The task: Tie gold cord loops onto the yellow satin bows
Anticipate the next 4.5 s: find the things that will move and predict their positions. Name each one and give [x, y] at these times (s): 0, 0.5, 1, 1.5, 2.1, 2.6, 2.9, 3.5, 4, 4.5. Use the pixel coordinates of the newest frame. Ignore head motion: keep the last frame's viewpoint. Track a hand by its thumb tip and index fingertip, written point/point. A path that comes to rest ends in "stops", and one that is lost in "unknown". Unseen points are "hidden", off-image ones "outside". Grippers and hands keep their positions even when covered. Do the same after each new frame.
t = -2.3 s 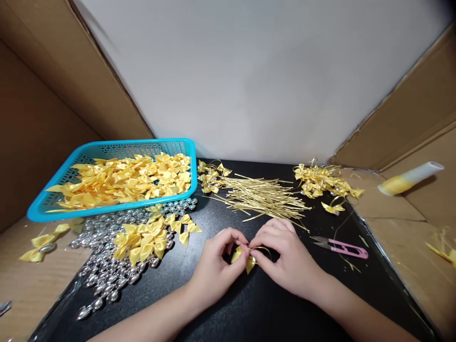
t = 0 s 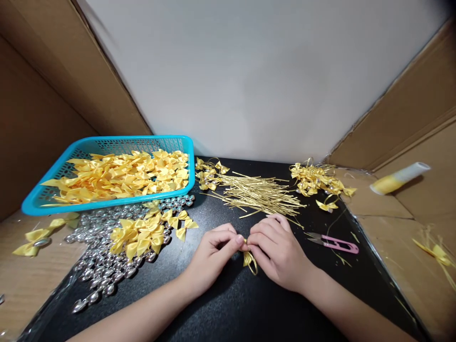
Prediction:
yellow satin bow with gold cord loop: [248, 256] [239, 252] [244, 252] [243, 246] [242, 246] [240, 245] [241, 239] stops
left hand: [244, 238]/[245, 255] [251, 258]/[247, 254] [247, 246]/[248, 252] [246, 244]/[251, 244] [245, 246]/[246, 252] [245, 243]/[247, 248] [243, 243]/[247, 246] [244, 242]/[248, 246] [242, 238]/[244, 244] [242, 237]/[242, 244]
right hand: [252, 244]/[249, 248] [251, 245]/[247, 250] [254, 237]/[251, 242] [252, 243]/[249, 249] [250, 247]/[249, 244] [248, 241]/[251, 245] [249, 239]/[250, 242] [250, 239]/[251, 240] stops

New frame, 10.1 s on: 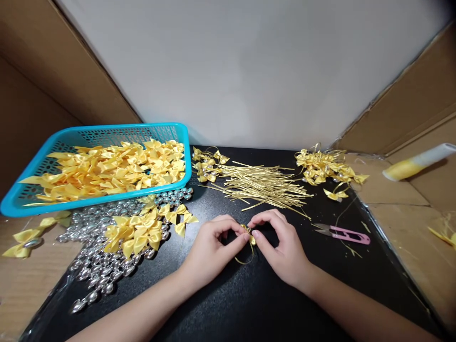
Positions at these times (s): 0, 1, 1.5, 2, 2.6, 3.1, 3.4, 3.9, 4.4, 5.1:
yellow satin bow with gold cord loop: [249, 236] [250, 237] [243, 232] [246, 232] [245, 231] [246, 233] [247, 236] [254, 248] [254, 248] [252, 253]
left hand: [248, 235]/[247, 242] [249, 236]/[249, 243] [244, 233]/[247, 239] [246, 235]/[248, 240] [247, 235]/[248, 239] [249, 235]/[251, 240] [251, 239]/[252, 245] [255, 246]/[252, 252] [255, 245]/[252, 251] [255, 247]/[248, 257]
right hand: [256, 231]/[253, 229] [258, 230]/[257, 231] [252, 232]/[249, 233] [251, 230]/[251, 236] [252, 233]/[255, 235] [251, 232]/[253, 239] [251, 234]/[253, 241] [253, 235]/[254, 244] [255, 234]/[256, 234] [253, 240]/[254, 246]

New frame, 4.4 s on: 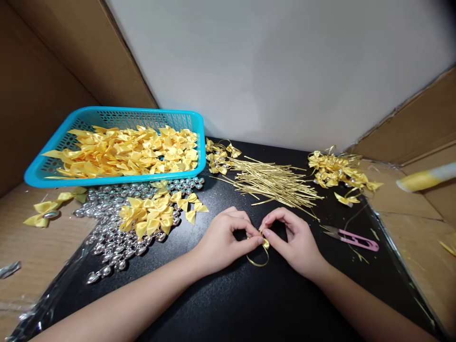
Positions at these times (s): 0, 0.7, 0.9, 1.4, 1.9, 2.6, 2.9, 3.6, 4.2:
right hand: [264, 229]/[267, 229] [263, 234]/[264, 239] [262, 234]/[263, 239] [263, 236]/[264, 240] [264, 237]/[264, 240] [264, 232]/[270, 238] [264, 233]/[271, 239] [262, 237]/[268, 241] [261, 238]/[264, 242]

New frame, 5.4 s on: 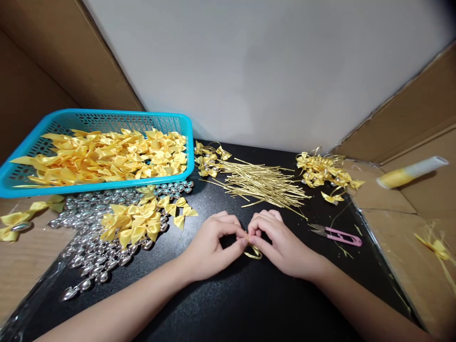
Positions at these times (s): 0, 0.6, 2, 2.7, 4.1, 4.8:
yellow satin bow with gold cord loop: [253, 248] [251, 247] [253, 240] [250, 240] [248, 235] [247, 234]
left hand: [249, 239]/[250, 250] [245, 237]/[246, 248] [249, 237]/[249, 242] [250, 237]/[247, 244] [243, 233]/[245, 239] [242, 233]/[243, 242]
right hand: [249, 237]/[253, 243] [250, 235]/[253, 241] [254, 228]/[247, 226] [252, 233]/[250, 238] stops

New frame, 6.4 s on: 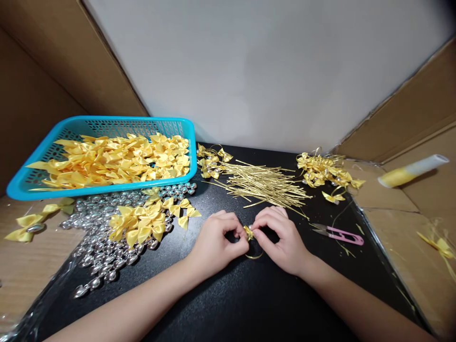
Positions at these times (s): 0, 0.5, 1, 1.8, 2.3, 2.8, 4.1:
left hand: [242, 237]/[243, 245] [243, 238]/[242, 245] [242, 238]/[242, 245] [255, 234]/[253, 239] [252, 234]/[253, 238] [243, 237]/[250, 234] [250, 235]/[248, 231]
right hand: [256, 229]/[255, 235] [252, 240]/[247, 236] [254, 234]/[253, 238] [252, 232]/[250, 235] [252, 228]/[253, 234] [254, 225]/[255, 232] [254, 224]/[253, 228]

